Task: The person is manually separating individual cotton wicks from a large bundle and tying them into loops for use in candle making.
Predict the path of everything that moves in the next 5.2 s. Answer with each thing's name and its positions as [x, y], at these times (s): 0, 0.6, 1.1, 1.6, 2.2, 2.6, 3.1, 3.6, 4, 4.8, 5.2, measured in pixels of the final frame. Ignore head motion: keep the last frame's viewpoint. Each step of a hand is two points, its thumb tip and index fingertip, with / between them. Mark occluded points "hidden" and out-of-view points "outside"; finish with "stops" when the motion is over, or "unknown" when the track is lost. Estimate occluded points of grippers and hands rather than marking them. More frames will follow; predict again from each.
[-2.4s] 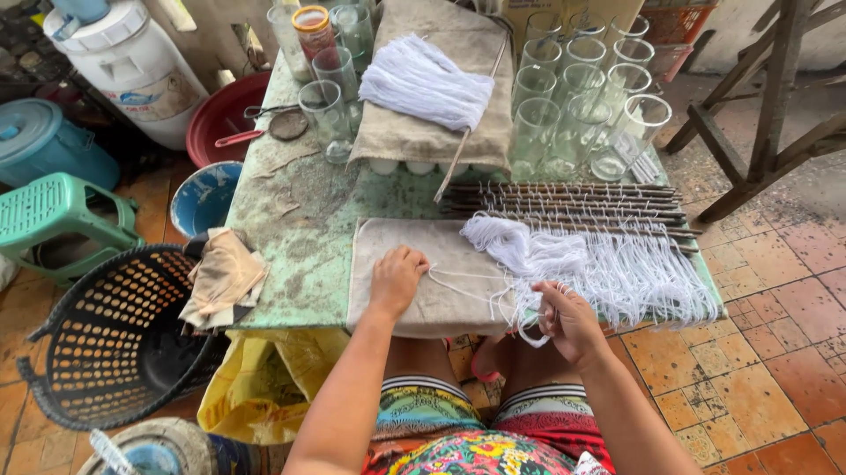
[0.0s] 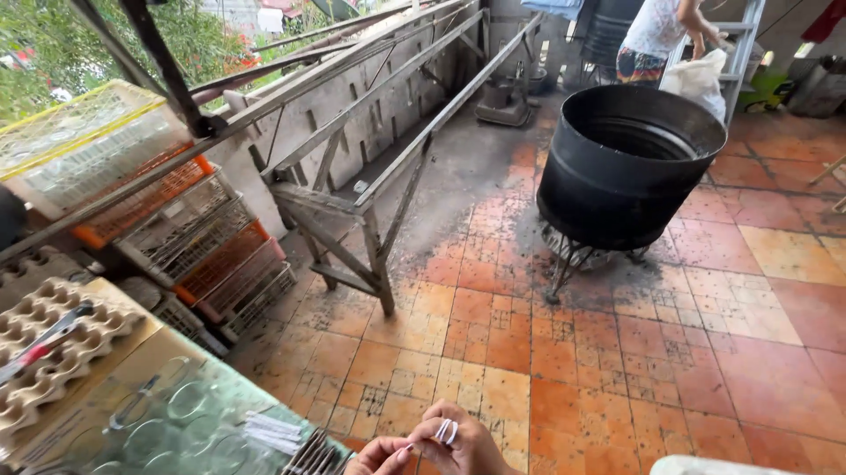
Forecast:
white cotton wick strands: [443, 433] [580, 346] [526, 266] [577, 199] [660, 170] [696, 144] [702, 132] [774, 132] outside outside outside
left hand: [421, 440]/[422, 434] [540, 345]/[535, 349] [527, 264]/[528, 261] [555, 194]/[553, 193] [648, 168]/[646, 171] [678, 141]/[675, 143] [691, 133]/[688, 133] [761, 135]/[760, 138] outside outside outside
right hand: [412, 441]/[410, 441] [552, 339]/[548, 340] [521, 267]/[515, 274] [562, 203]/[560, 206] [649, 170]/[648, 172] [683, 146]/[682, 142] [705, 127]/[699, 132] [791, 126]/[784, 128] outside outside outside

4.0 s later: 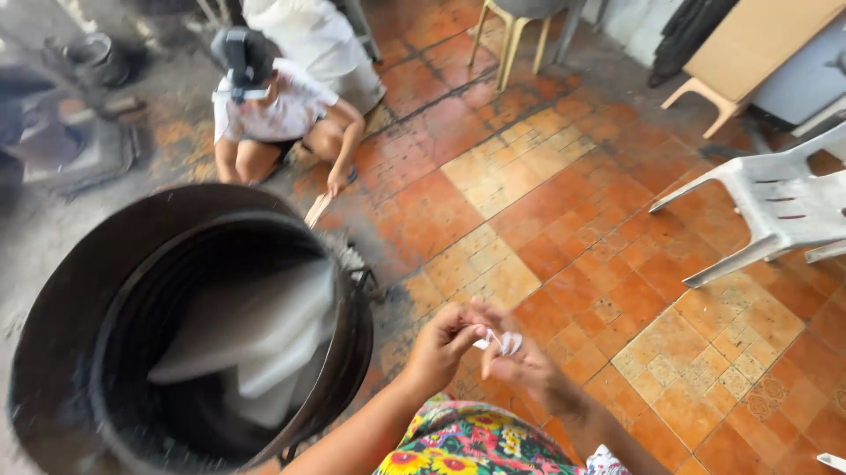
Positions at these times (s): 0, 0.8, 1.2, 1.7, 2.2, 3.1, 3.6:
white cotton wick strands: [500, 342] [580, 99] [580, 13] outside outside outside outside
left hand: [484, 327]/[484, 331] [543, 119]/[544, 124] [544, 28]/[542, 36] outside outside outside outside
right hand: [489, 363]/[474, 315] [594, 80]/[587, 62] [599, 1]/outside outside outside outside outside

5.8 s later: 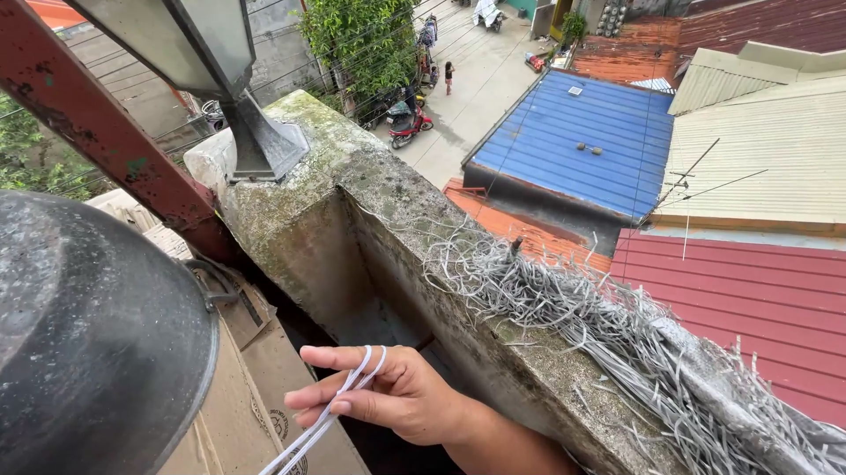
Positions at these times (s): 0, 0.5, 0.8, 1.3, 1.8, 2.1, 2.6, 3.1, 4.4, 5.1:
white cotton wick strands: [330, 406] [328, 417] [313, 430] [324, 394] [315, 456] [319, 451] [327, 462] [333, 436] [331, 438] [328, 376]
right hand: [339, 407]/[305, 353] [332, 418]/[302, 355] [327, 424]/[298, 360] [362, 356]/[341, 297] outside outside/[250, 445] outside outside/[243, 451] [311, 464]/[259, 419] [355, 334]/[331, 286]

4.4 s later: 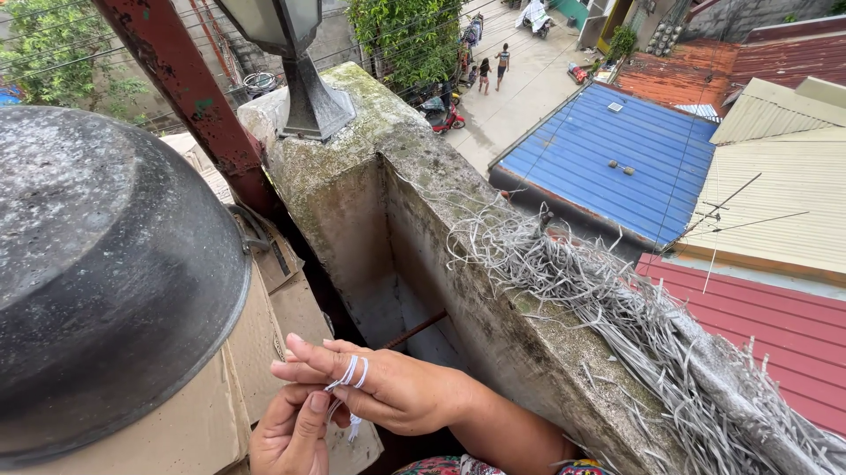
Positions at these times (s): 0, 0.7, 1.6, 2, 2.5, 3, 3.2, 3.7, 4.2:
white cotton wick strands: [349, 377] [353, 321] [347, 365] [354, 365] [346, 362] stops
left hand: [315, 395]/[329, 391] [301, 359]/[314, 378] [349, 378]/[357, 341] [347, 384]/[367, 390] [337, 377]/[345, 378] [324, 379]/[336, 374] [324, 380]/[336, 374] [321, 381]/[331, 376] [310, 383]/[328, 368]
right hand: [332, 391]/[292, 341] [384, 285]/[365, 241] [325, 445]/[285, 367] [334, 422]/[294, 331] [333, 375]/[293, 340] [330, 384]/[294, 344] [334, 380]/[298, 342] [333, 374]/[300, 335] [332, 374]/[297, 335]

